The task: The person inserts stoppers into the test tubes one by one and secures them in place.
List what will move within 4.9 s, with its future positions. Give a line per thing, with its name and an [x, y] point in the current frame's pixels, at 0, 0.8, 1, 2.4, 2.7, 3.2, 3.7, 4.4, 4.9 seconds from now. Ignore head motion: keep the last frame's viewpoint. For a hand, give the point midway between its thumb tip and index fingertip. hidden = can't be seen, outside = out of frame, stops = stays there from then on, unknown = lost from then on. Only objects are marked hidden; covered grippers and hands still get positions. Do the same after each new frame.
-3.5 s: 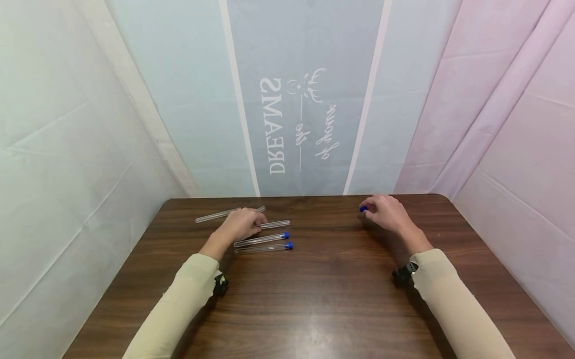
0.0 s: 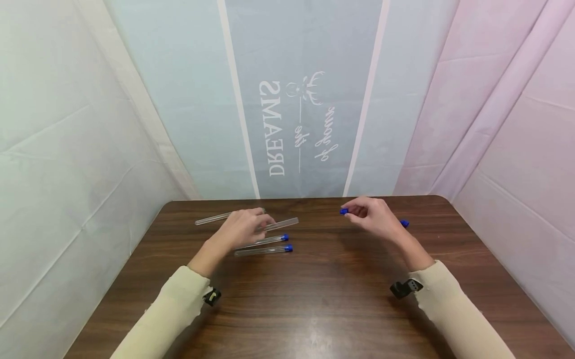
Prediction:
clear test tube: [274, 226] [284, 227] [287, 227] [293, 227] stops
blue stopper: [344, 211] [334, 215] [330, 216] [320, 220] stops
left hand: [272, 230] [283, 230] [286, 231] [293, 231] stops
right hand: [350, 214] [339, 218] [336, 219] [324, 224] stops

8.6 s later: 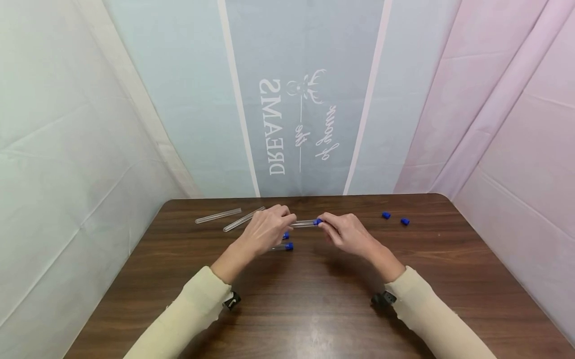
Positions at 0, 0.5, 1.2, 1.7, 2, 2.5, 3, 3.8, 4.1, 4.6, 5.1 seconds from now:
left hand: [296, 227] [297, 228] [298, 232] [295, 228] [297, 230] [296, 232] [295, 232] [290, 236] [290, 234] [289, 233] [284, 231]

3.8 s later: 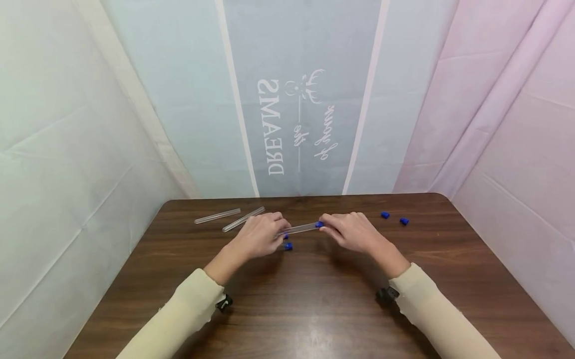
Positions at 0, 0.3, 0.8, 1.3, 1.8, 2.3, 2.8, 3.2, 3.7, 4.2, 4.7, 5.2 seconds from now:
clear test tube: [292, 229] [290, 229] [291, 230] [290, 229] [288, 228] [278, 225] [267, 223] [260, 217] [253, 212] [254, 219] [254, 223] [256, 228]
blue stopper: [319, 224] [317, 223] [318, 225] [316, 225] [315, 224] [305, 221] [293, 216] [285, 209] [278, 203] [278, 211] [277, 216] [278, 222]
left hand: [289, 235] [288, 234] [288, 233] [283, 231] [285, 231] [276, 230] [264, 228] [259, 222] [253, 216] [255, 222] [255, 227] [256, 232]
right hand: [327, 229] [327, 226] [325, 231] [322, 233] [320, 231] [337, 218] [361, 211] [374, 206] [387, 197] [391, 205] [390, 213] [390, 215]

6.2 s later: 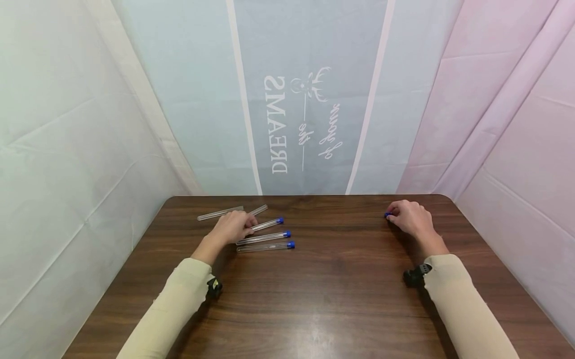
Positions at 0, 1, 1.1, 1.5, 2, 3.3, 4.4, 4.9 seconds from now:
clear test tube: [257, 211] [251, 213] [251, 213] [252, 214] [251, 215] [248, 214] [244, 207] [248, 206]
blue stopper: [387, 215] [385, 205] [384, 204] [377, 202] [370, 202] [366, 204] [370, 194] [369, 194]
left hand: [258, 230] [253, 216] [253, 216] [254, 215] [253, 214] [249, 219] [246, 210] [251, 210]
right hand: [394, 216] [392, 207] [389, 206] [382, 204] [374, 204] [373, 207] [374, 197] [376, 198]

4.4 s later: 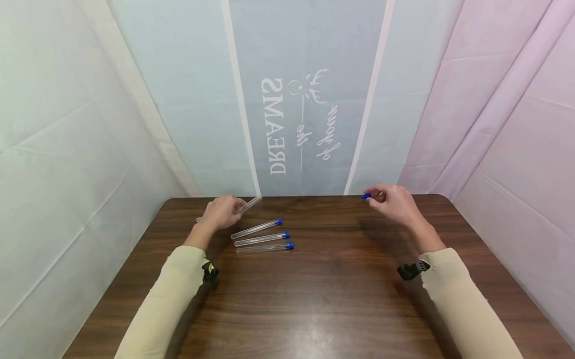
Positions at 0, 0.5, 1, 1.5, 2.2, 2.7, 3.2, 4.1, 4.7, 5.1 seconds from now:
clear test tube: [243, 209] [247, 209] [252, 210] [256, 216] [264, 222] [271, 224] [277, 225] [291, 224] [295, 225] [298, 225]
blue stopper: [367, 195] [367, 196] [363, 193] [358, 198] [352, 204] [347, 206] [341, 210] [331, 216] [326, 217] [323, 218]
left hand: [245, 212] [250, 212] [254, 213] [258, 221] [265, 225] [274, 227] [280, 229] [295, 228] [298, 229] [300, 229]
right hand: [372, 198] [374, 198] [371, 196] [365, 201] [359, 207] [353, 209] [347, 213] [336, 219] [331, 221] [329, 222]

